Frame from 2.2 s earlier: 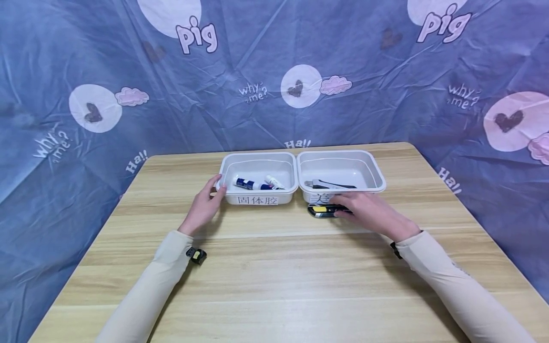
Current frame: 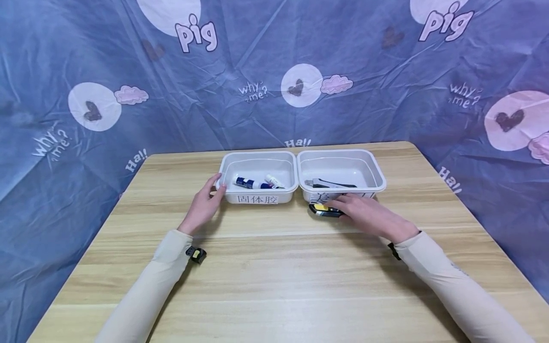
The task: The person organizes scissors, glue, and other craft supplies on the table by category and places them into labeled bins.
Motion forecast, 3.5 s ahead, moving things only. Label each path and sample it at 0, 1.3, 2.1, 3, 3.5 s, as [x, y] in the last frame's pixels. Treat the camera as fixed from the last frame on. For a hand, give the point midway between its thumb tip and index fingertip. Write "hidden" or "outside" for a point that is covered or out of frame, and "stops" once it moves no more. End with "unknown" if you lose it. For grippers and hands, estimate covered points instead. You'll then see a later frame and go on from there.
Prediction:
black and yellow utility knife: [329, 210] [332, 198] [340, 179] stops
right hand: [339, 213] [347, 200] [352, 182] [352, 179] [350, 179]

